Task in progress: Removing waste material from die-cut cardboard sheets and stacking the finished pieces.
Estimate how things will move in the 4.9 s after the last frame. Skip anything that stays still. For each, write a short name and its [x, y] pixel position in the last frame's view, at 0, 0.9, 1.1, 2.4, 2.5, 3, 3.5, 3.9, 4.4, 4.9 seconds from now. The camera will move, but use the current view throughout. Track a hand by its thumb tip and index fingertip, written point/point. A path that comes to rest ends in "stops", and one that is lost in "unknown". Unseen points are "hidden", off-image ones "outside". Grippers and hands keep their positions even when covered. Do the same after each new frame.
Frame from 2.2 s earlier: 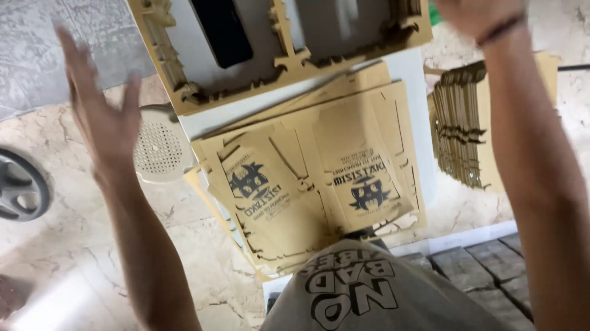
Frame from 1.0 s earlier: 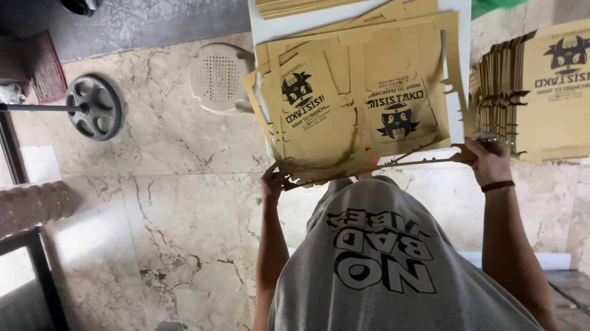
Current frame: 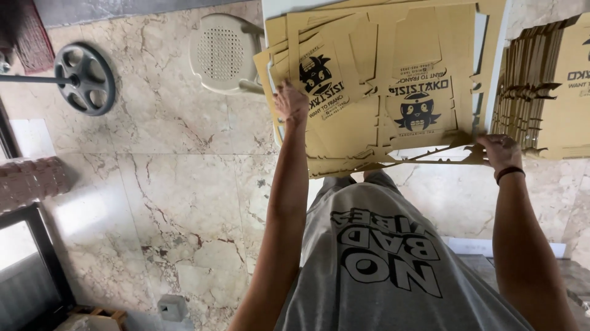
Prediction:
brown cardboard waste frame: [383, 85] [386, 84] [390, 81] [400, 78] [403, 78] [422, 75] [408, 90] [392, 92] [397, 84] [401, 84]
left hand: [297, 96]/[289, 82] [294, 93]/[290, 95] [300, 93]/[289, 87] [306, 99]/[311, 81] [309, 98]/[313, 81] [295, 89]/[311, 66] [299, 107]/[314, 92] [302, 104]/[315, 86] [300, 96]/[312, 80] [302, 108]/[318, 83]
right hand: [477, 140]/[480, 141] [475, 128]/[482, 133] [472, 129]/[484, 130] [502, 88]/[484, 62] [501, 88]/[485, 61] [546, 74]/[525, 54] [521, 88]/[500, 72] [505, 80]/[504, 68] [508, 78]/[497, 65] [506, 80]/[497, 69]

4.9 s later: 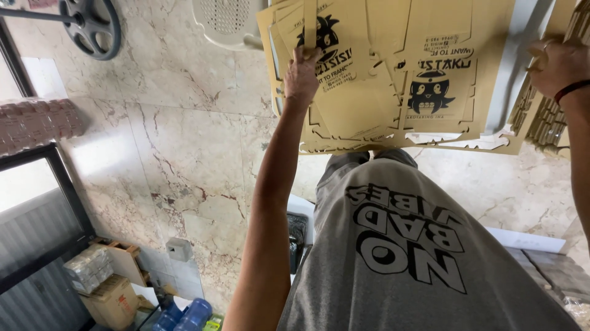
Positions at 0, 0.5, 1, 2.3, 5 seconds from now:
brown cardboard waste frame: [412, 60] [416, 55] [415, 55] [400, 80] outside
printed cardboard box blank: [440, 60] [440, 60] [440, 60] [408, 54] [406, 67]
left hand: [300, 76]/[321, 49] [312, 74]/[320, 52] [310, 81]/[325, 53] [278, 93]/[298, 74] [261, 33]/[228, 12]
right hand: [538, 65]/[532, 49] [532, 72]/[528, 51] [539, 70]/[528, 48] [567, 87]/[545, 72] [481, 46]/[514, 21]

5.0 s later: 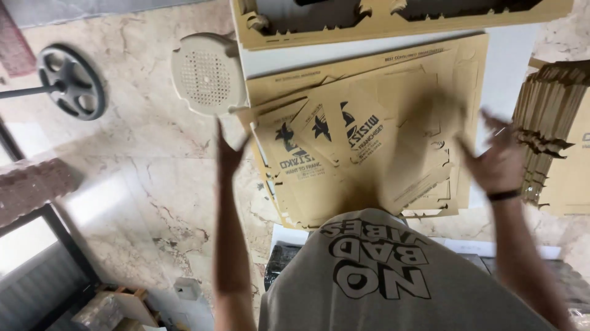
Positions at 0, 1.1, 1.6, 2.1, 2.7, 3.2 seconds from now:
brown cardboard waste frame: [360, 143] [364, 160] [357, 196] [406, 149] [394, 200] [378, 154]
printed cardboard box blank: [387, 131] [387, 131] [392, 162] [372, 145] [376, 168] [376, 157]
left hand: [250, 131]/[216, 115] [285, 220]/[284, 205] [271, 237]/[266, 229] [417, 255]/[424, 244] [442, 306]/[439, 290] [308, 207]/[318, 231]
right hand: [462, 130]/[490, 110] [470, 209]/[482, 203] [467, 247]/[472, 247] [415, 242]/[417, 238] [386, 234]/[426, 216] [396, 215]/[411, 187]

